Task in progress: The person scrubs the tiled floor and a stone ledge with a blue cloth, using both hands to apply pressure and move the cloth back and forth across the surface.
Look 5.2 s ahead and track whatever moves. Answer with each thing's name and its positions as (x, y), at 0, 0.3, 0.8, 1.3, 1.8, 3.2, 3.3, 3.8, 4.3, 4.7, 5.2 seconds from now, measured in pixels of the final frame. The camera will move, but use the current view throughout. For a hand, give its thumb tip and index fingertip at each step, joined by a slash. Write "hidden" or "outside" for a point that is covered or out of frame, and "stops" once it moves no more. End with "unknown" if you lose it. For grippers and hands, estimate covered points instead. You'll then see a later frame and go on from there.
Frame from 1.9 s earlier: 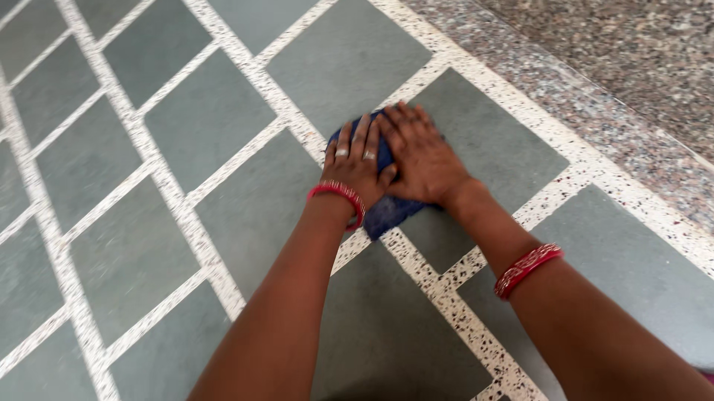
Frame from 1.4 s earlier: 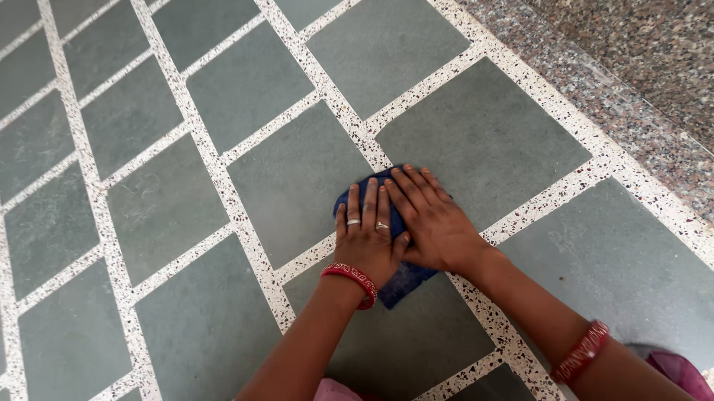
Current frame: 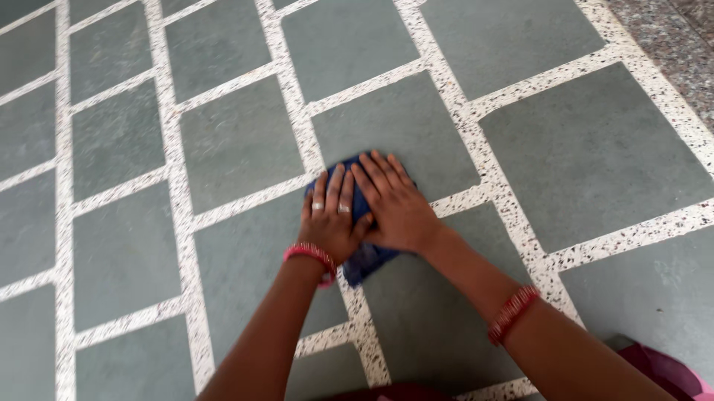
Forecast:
blue cloth: (359, 212) (355, 259) (276, 174) (246, 164) (249, 243) (147, 204) (124, 219) (77, 260) (133, 215) (221, 197) (277, 205)
left hand: (372, 218)/(350, 174) (366, 260)/(342, 216) (289, 173)/(261, 138) (254, 160)/(224, 128) (258, 236)/(223, 208) (163, 202)/(135, 170) (140, 216)/(112, 184) (88, 250)/(56, 224) (138, 206)/(112, 178) (228, 194)/(207, 156) (285, 204)/(267, 161)
right hand: (359, 225)/(359, 166) (354, 271)/(348, 209) (284, 187)/(262, 133) (251, 178)/(226, 121) (249, 253)/(221, 203) (146, 224)/(127, 169) (121, 241)/(102, 184) (74, 275)/(48, 224) (138, 230)/(109, 178) (223, 213)/(210, 157) (279, 218)/(271, 162)

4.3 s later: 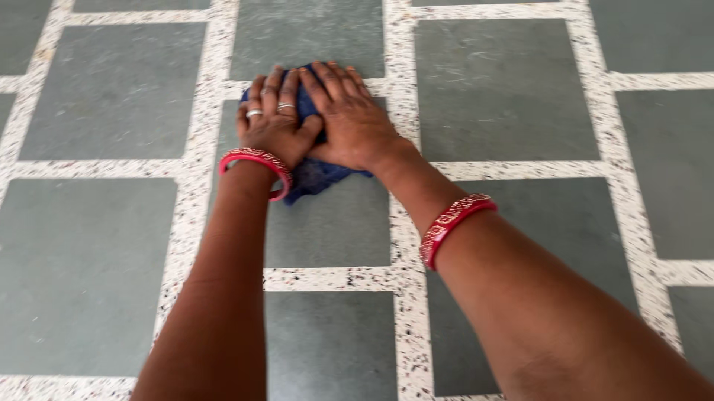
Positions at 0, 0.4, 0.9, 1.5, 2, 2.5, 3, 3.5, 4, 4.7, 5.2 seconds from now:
blue cloth: (306, 128) (445, 149) (527, 187) (564, 205) outside outside (489, 237) (418, 396) (579, 312) (588, 307) outside
left hand: (319, 120)/(294, 70) (462, 149)/(448, 90) (544, 189)/(533, 126) (586, 208)/(571, 142) outside outside (502, 236)/(486, 176) (430, 383)/(386, 330) (595, 315)/(565, 248) (595, 309)/(580, 243) outside/(333, 388)
right hand: (306, 151)/(307, 68) (438, 171)/(465, 93) (525, 204)/(559, 130) (565, 224)/(603, 150) outside outside (484, 264)/(517, 181) outside/(417, 338) (584, 337)/(604, 260) (580, 328)/(610, 259) outside/(355, 392)

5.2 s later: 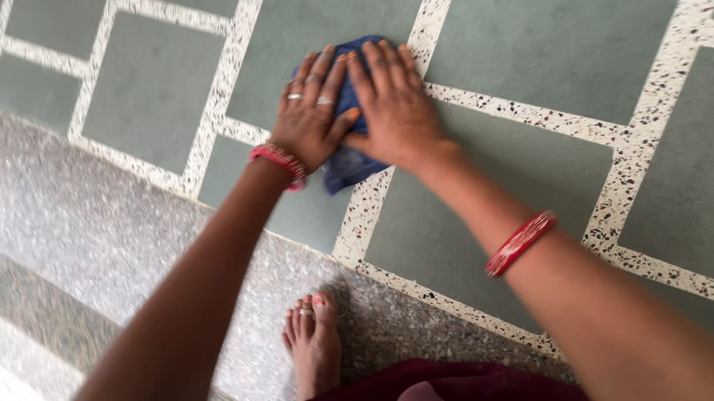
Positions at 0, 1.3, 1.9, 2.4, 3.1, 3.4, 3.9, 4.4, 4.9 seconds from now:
blue cloth: (347, 109) (476, 94) (353, 76) (454, 18) outside outside (444, 66) outside (478, 15)
left hand: (356, 114)/(341, 57) (487, 91)/(479, 29) (359, 67)/(335, 15) (460, 7)/outside outside outside (457, 63)/outside outside (493, 12)/outside
right hand: (345, 138)/(354, 52) (471, 115)/(493, 31) (356, 89)/(345, 12) (451, 38)/outside outside outside (429, 88)/outside (461, 18)/outside (464, 38)/outside

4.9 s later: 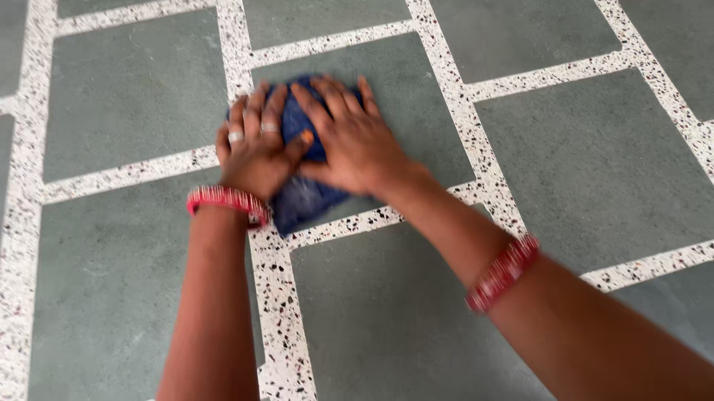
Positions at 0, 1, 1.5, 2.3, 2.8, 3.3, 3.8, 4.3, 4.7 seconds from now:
blue cloth: (299, 148) (336, 161) (334, 217) (498, 286) (484, 161) (569, 257) (660, 337) (612, 161) (664, 234)
left hand: (311, 140)/(281, 90) (348, 143)/(332, 92) (344, 205)/(322, 148) (509, 272)/(478, 209) (502, 148)/(472, 97) (578, 245)/(543, 186) (668, 322)/(648, 250) (632, 150)/(610, 93) (683, 224)/(663, 162)
right hand: (299, 171)/(301, 83) (320, 183)/(349, 101) (330, 240)/(344, 151) (500, 306)/(518, 220) (489, 187)/(504, 104) (576, 282)/(602, 200) (658, 355)/(708, 275) (611, 180)/(645, 102) (660, 252)/(706, 173)

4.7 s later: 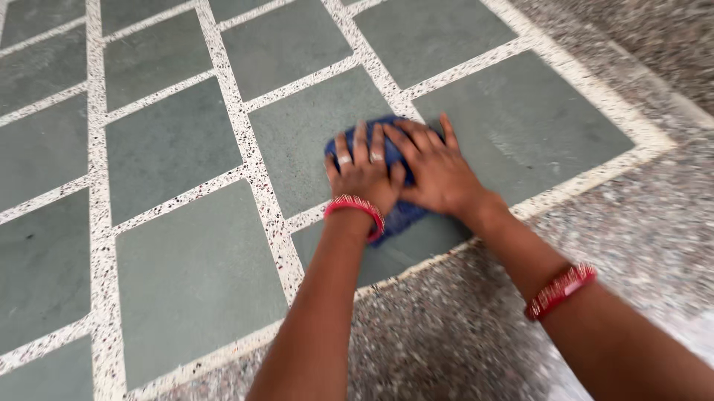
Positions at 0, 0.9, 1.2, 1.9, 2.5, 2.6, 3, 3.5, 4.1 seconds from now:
blue cloth: (390, 176) (447, 171) (439, 102) (462, 182) (495, 180) (488, 151) (472, 53) (491, 73) (586, 205)
left hand: (400, 166)/(377, 125) (457, 159)/(443, 116) (445, 90)/(433, 53) (471, 174)/(451, 128) (504, 174)/(501, 125) (495, 145)/(490, 98) (485, 42)/(469, 10) (505, 68)/(492, 28) (593, 209)/(591, 157)
right hand: (391, 190)/(390, 126) (445, 182)/(461, 119) (433, 113)/(447, 53) (462, 189)/(474, 130) (487, 191)/(521, 131) (477, 160)/(508, 102) (464, 61)/(487, 12) (495, 74)/(511, 32) (588, 212)/(615, 166)

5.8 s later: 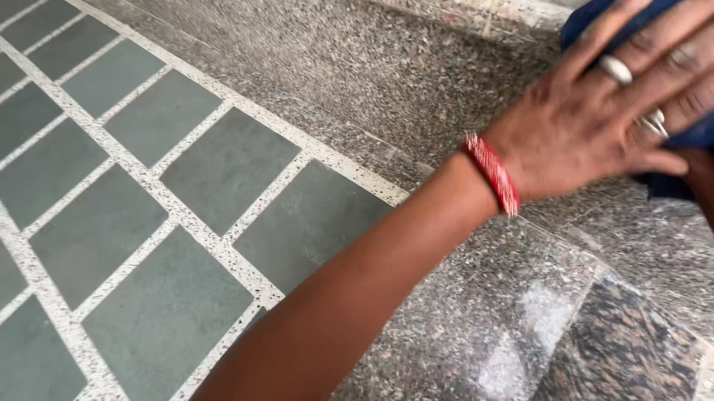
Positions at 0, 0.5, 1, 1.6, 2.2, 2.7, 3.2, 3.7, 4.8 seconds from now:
blue cloth: (658, 84) (506, 32) outside (618, 150) (505, 171) (581, 149) (445, 153) (516, 127) (476, 100)
left hand: (654, 174)/outside (493, 68)/outside outside (580, 187)/(582, 134) (475, 191)/(492, 150) (559, 171)/(521, 136) (425, 156)/(403, 137) (496, 133)/(467, 102) (469, 117)/(443, 78)

